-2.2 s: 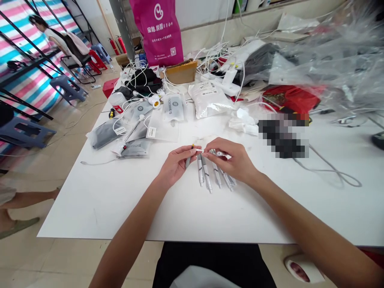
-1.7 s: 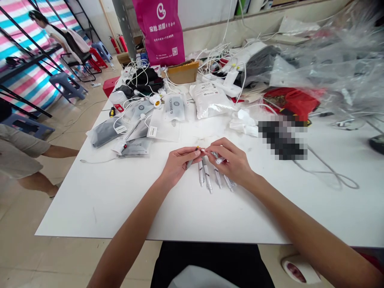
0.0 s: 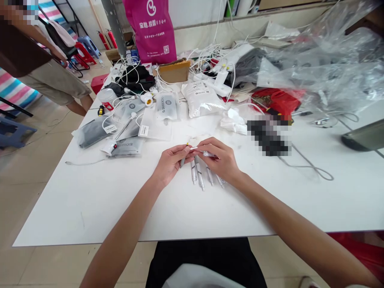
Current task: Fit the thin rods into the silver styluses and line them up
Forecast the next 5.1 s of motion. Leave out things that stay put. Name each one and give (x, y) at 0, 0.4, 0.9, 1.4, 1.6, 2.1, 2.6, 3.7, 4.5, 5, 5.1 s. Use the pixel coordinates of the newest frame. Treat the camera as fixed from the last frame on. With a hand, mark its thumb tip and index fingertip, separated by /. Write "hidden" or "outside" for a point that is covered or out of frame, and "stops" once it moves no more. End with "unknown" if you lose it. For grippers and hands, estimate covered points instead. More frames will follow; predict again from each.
silver stylus: (206, 154) (207, 151) (207, 152) (207, 154) (214, 147) (213, 148) (205, 153) (209, 150) (204, 152) stops
left hand: (190, 148)/(192, 148) (189, 147)/(188, 145) (190, 148)/(189, 146) (194, 152)/(193, 147) (193, 151)/(193, 146) (191, 152)/(192, 150) (193, 154)/(195, 149) (199, 157)/(202, 154) (202, 162)/(202, 148) (206, 163)/(207, 160) (206, 163)/(207, 163)
right hand: (199, 152)/(194, 151) (199, 151)/(197, 149) (197, 150)/(197, 150) (198, 153)/(194, 152) (202, 145)/(201, 145) (203, 145)/(201, 144) (197, 154)/(195, 151) (228, 129)/(212, 141) (209, 141)/(196, 145) (215, 139)/(198, 147) (215, 139)/(198, 147)

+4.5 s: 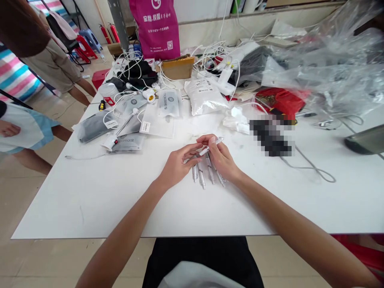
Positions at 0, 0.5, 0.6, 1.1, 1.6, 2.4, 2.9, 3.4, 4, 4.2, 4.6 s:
silver stylus: (206, 150) (207, 152) (207, 152) (201, 143) (203, 143) (205, 143) (205, 145) (207, 138) (209, 139) (209, 139) (227, 132)
left hand: (204, 159)/(204, 146) (208, 160)/(209, 157) (208, 160)/(209, 161) (199, 152)/(198, 152) (199, 151)/(199, 151) (201, 154)/(199, 151) (201, 154)/(197, 149) (192, 145)/(190, 141) (192, 148)/(193, 146) (192, 151)/(194, 148) (195, 151)/(194, 144)
right hand: (212, 138)/(198, 142) (218, 136)/(200, 144) (218, 136)/(200, 144) (204, 145)/(202, 140) (204, 144)/(201, 138) (202, 148)/(205, 137) (204, 147)/(207, 142) (209, 138)/(213, 136) (210, 137)/(214, 138) (211, 135)/(218, 140) (235, 115)/(232, 126)

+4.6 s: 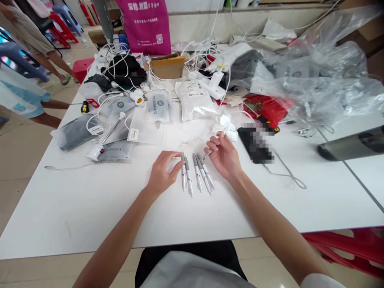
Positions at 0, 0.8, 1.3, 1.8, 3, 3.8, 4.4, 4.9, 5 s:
silver stylus: (215, 146) (225, 138) (218, 168) (206, 172) (208, 179) stops
silver stylus: (183, 172) (183, 172) (183, 172) (182, 168) (190, 147) (192, 147) (189, 147) (189, 147) (198, 147)
left hand: (184, 164)/(183, 156) (184, 165)/(187, 160) (184, 170)/(180, 159) (183, 179)/(183, 170) (184, 142)/(185, 140) (180, 141)/(180, 136) (180, 141)/(176, 140) (181, 141)/(180, 142) (178, 139)/(176, 142)
right hand: (222, 132)/(220, 139) (261, 122)/(236, 136) (215, 189)/(211, 172) (207, 194)/(203, 175) (194, 154)/(192, 153) (195, 151)/(192, 149) (194, 150)/(193, 148) (195, 150)/(190, 145) (196, 149)/(193, 146)

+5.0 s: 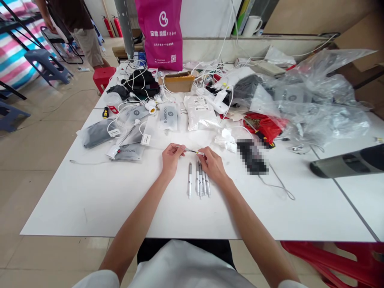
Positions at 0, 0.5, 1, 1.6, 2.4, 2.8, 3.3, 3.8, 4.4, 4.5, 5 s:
silver stylus: (202, 154) (205, 157) (204, 158) (206, 161) (209, 157) stops
grey stylus tip section: (179, 151) (174, 144) (186, 152) (186, 152) (187, 151) (185, 152) hidden hidden hidden hidden hidden
thin dark rod: (191, 150) (193, 149) (195, 157) (203, 158) (204, 153) (204, 153) (204, 154) (211, 160) stops
left hand: (185, 146)/(182, 148) (174, 142)/(171, 140) (187, 148)/(187, 146) (197, 155)/(198, 153) (192, 153)/(191, 144) (192, 153)/(190, 145) (200, 161)/(196, 145) (198, 158)/(197, 151) (196, 154)/(197, 150) stops

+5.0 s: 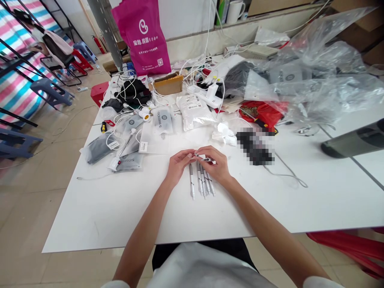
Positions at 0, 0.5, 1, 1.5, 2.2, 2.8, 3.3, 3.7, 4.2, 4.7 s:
grey stylus tip section: hidden hidden hidden hidden hidden hidden hidden (187, 151) (179, 155) (175, 153)
thin dark rod: (208, 161) (208, 161) (207, 160) (205, 160) (204, 162) (204, 161) (202, 159) (196, 158) (197, 156) (195, 155)
left hand: (193, 155)/(194, 151) (193, 155)/(194, 151) (195, 157)/(194, 153) (188, 152)/(191, 150) (189, 151)/(193, 151) (190, 152)/(194, 152) (193, 157)/(196, 150) (189, 153)/(192, 150) (189, 154)/(189, 153) (182, 150)/(183, 149)

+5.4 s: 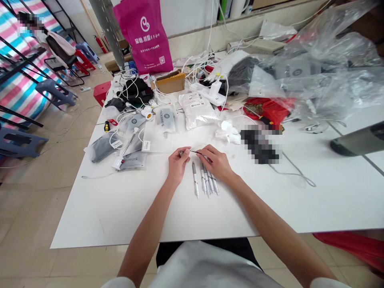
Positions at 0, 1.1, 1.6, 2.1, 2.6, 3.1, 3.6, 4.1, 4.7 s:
silver stylus: (206, 158) (205, 159) (203, 156) (206, 154) (208, 157) (213, 155) (205, 153) (206, 150) (221, 141)
grey stylus tip section: (181, 153) (184, 151) (184, 151) (176, 148) (177, 148) (172, 147) (180, 149) stops
thin dark rod: (197, 153) (196, 154) (197, 155) (192, 151) (189, 150) (184, 148) hidden hidden hidden
left hand: (189, 150)/(189, 149) (180, 145)/(186, 142) (194, 151)/(194, 149) (184, 147)/(184, 146) (184, 146)/(187, 146) (177, 145)/(180, 145) (190, 149)/(192, 148) (194, 153)/(195, 152) (193, 153)/(192, 151)
right hand: (200, 155)/(196, 153) (199, 157)/(194, 154) (199, 155)/(198, 154) (200, 154)/(200, 153) (201, 154)/(198, 155) (205, 150)/(202, 140) (201, 152)/(198, 149) (203, 155)/(207, 145) (220, 141)/(221, 134)

